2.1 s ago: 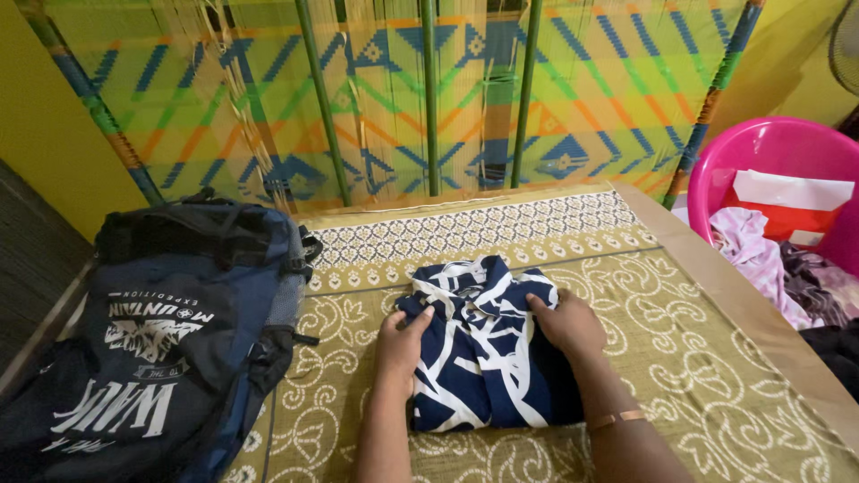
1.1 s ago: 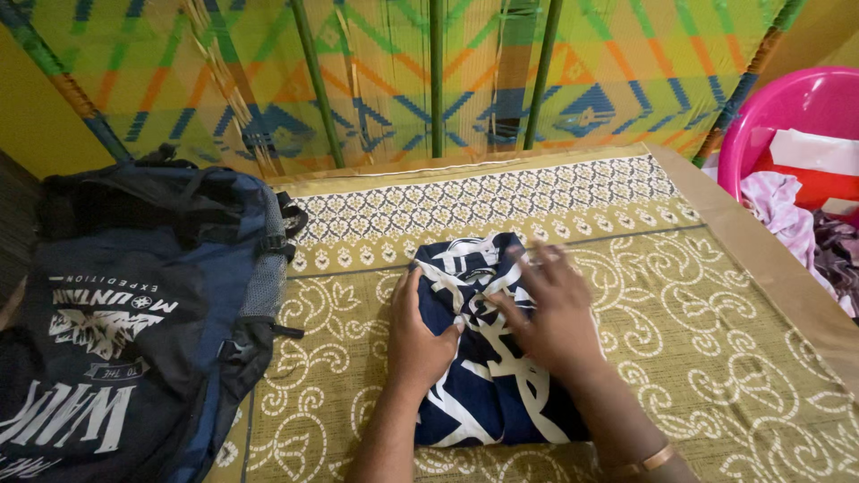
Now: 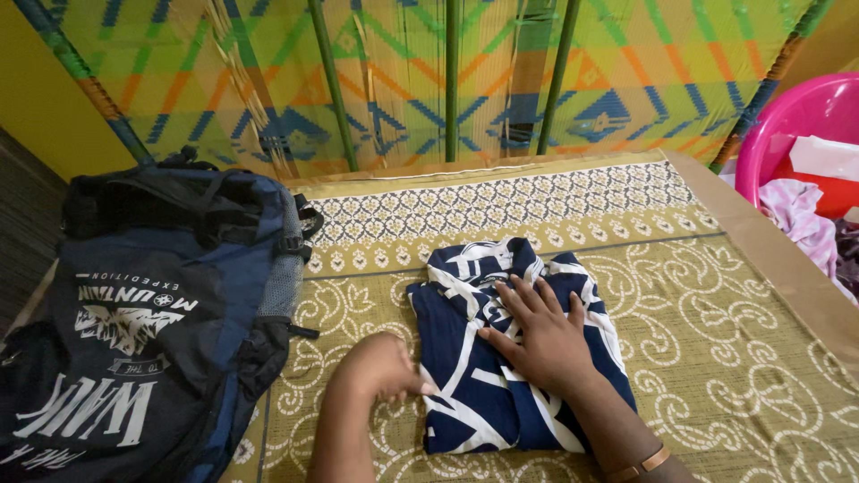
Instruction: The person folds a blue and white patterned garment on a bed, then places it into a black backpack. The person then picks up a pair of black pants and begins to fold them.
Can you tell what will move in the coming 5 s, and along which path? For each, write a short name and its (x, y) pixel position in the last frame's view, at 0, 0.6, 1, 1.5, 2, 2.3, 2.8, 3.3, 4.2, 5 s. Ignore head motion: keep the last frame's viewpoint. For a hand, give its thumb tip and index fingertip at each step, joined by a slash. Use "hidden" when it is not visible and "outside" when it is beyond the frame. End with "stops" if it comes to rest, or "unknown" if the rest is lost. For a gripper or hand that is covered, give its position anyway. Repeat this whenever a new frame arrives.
left hand: (431, 390)/(404, 391) (432, 317)/(433, 309) (412, 299)/(403, 264) (403, 288)/(385, 266) (568, 395)/(553, 344) (587, 445)/(557, 357) (584, 446)/(554, 365) (528, 367)/(519, 342) (491, 352)/(480, 325) (462, 325)/(451, 326)
right hand: (484, 334)/(501, 285) (432, 385)/(428, 364) (431, 426)/(419, 412) (431, 416)/(424, 394) (577, 285)/(618, 240) (538, 314)/(554, 277) (508, 318)/(497, 284) (532, 298)/(526, 275) (495, 346)/(522, 286) (564, 320)/(600, 347)

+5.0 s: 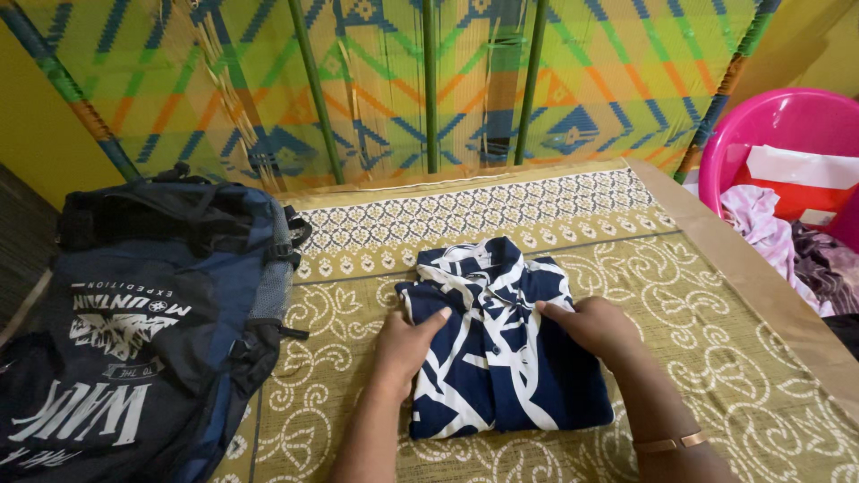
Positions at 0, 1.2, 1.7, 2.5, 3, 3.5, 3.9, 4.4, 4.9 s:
navy and white patterned shirt: (499, 342) (507, 339) (511, 331) (508, 322) (516, 315) (513, 319) (515, 318) (399, 314) (413, 348)
black and blue backpack: (141, 338) (141, 338) (141, 338) (114, 396) (74, 333) (226, 354) (234, 352) (236, 354) (249, 349)
left hand: (446, 315)/(436, 318) (482, 321)/(457, 280) (483, 310)/(468, 267) outside/(116, 461) outside (342, 358)/(313, 327) (228, 403)/(218, 358) (320, 445)/(282, 391) (293, 405)/(294, 404)
right hand: (540, 310)/(576, 334) (508, 316)/(519, 295) (494, 327)/(509, 304) (509, 299)/(523, 304) (520, 292)/(530, 299) (515, 297)/(528, 303) (519, 295)/(530, 305) (399, 316)/(412, 303) (418, 330)/(423, 332)

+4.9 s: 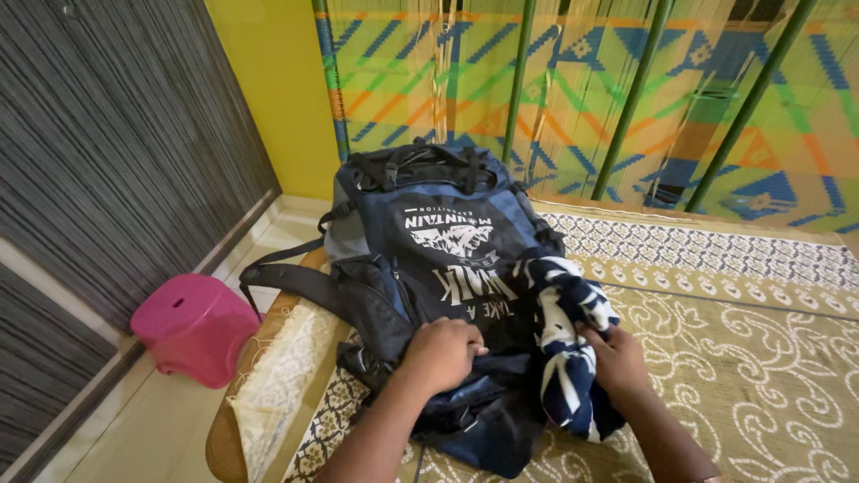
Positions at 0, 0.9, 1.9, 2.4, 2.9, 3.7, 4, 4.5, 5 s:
navy and white patterned shirt: (570, 346) (612, 350) (613, 352) (622, 352) (520, 322) (450, 282) (438, 285) (436, 272) (442, 271)
black and blue backpack: (440, 295) (457, 289) (448, 295) (459, 294) (438, 273) (420, 259) (417, 254) stops
left hand: (482, 347)/(478, 348) (443, 175)/(436, 181) (460, 331)/(463, 331) (409, 170)/(405, 170) (423, 125)/(419, 127) (397, 107)/(394, 107) (398, 114)/(394, 113) stops
right hand: (582, 331)/(581, 336) (620, 336)/(609, 337) (624, 338)/(613, 338) (633, 340)/(623, 346) (512, 308)/(518, 289) (475, 235)/(467, 201) (419, 272)/(420, 256) (449, 287)/(412, 266) (466, 292)/(454, 268)

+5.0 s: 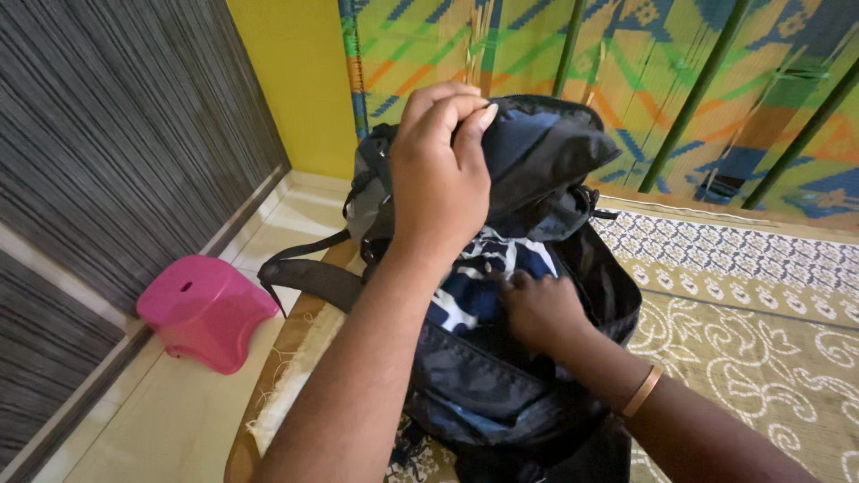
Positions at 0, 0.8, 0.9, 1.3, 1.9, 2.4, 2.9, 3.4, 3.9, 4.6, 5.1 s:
navy and white patterned shirt: (486, 284) (516, 287) (519, 284) (546, 308) hidden hidden hidden hidden hidden hidden hidden
black and blue backpack: (494, 295) (483, 279) (486, 278) (476, 294) (490, 306) (491, 305) (493, 293) (490, 296) (486, 298) (485, 309) (428, 282)
left hand: (482, 110)/(477, 110) (461, 79)/(461, 76) (468, 87)/(467, 86) (490, 193)/(494, 184) (482, 383)/(481, 373) (402, 283)/(398, 278) (401, 304)/(397, 290) (397, 307)/(397, 292) (394, 308)/(397, 301) (391, 309)/(355, 303) (310, 283)/(291, 283)
right hand: (515, 311)/(500, 280) (388, 245)/(403, 216) (390, 248)/(403, 215) (450, 339)/(444, 291) (600, 413)/(597, 398) (518, 373)/(517, 363) (409, 306)/(409, 276) (408, 318)/(404, 289) (428, 369)/(418, 336) (593, 365)/(631, 347) (493, 333)/(464, 327)

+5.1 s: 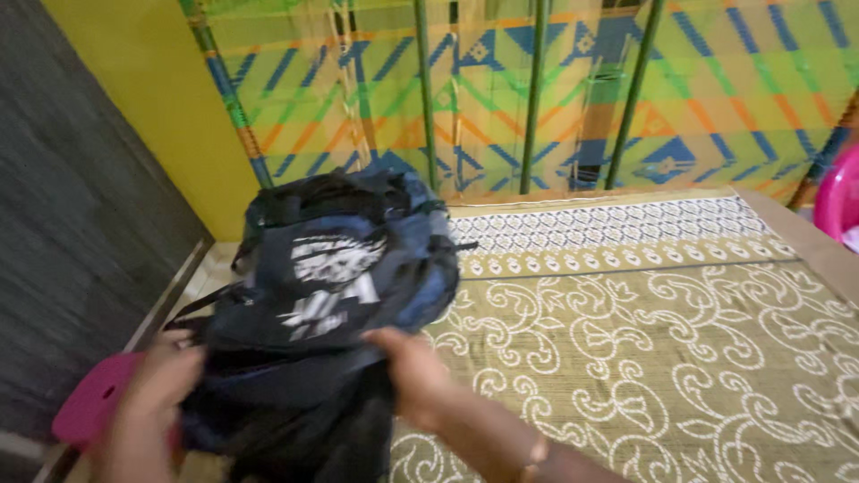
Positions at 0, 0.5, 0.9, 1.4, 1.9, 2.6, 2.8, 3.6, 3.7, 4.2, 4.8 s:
black and blue backpack: (329, 311) (320, 329) (329, 321) (324, 329) (276, 327) (303, 330) (309, 323) hidden hidden hidden hidden
left hand: (225, 344)/(207, 350) (183, 384)/(160, 376) (401, 324)/(380, 312) (414, 335)/(398, 297) (341, 324)/(341, 303) (395, 323)/(389, 317) (418, 330)/(393, 303) (656, 363)/(642, 337) (659, 360)/(647, 331) (638, 356)/(625, 335) (817, 384)/(804, 344)
right hand: (369, 335)/(349, 338) (359, 425)/(363, 405) (504, 465)/(488, 433) (623, 366)/(623, 356) (621, 366)/(621, 358) (616, 367)/(617, 359) (620, 366)/(621, 359) (684, 334)/(677, 333) (707, 333)/(702, 331) (844, 339)/outside outside

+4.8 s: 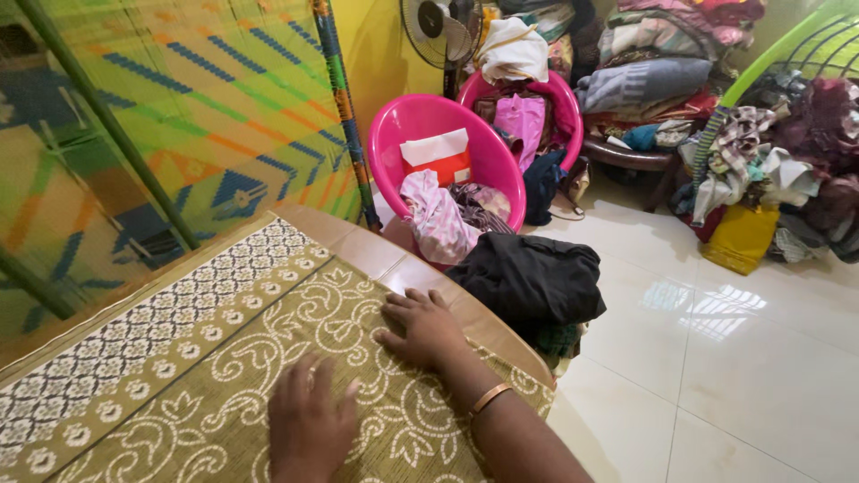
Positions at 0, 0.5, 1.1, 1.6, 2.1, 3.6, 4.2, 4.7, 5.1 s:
black pants: (530, 279) (530, 279) (532, 270) (534, 199) (390, 134) outside outside outside outside
left hand: (350, 388)/(328, 359) (394, 377)/(374, 344) (397, 379)/(377, 344) (401, 375)/(377, 337) (294, 354)/(278, 336) outside outside outside unknown
right hand: (380, 337)/(386, 309) (407, 317)/(403, 291) (529, 313)/(522, 264) (590, 189)/(595, 160) (479, 78)/(504, 37) (244, 395)/(279, 402) outside outside (187, 382)/(205, 367)

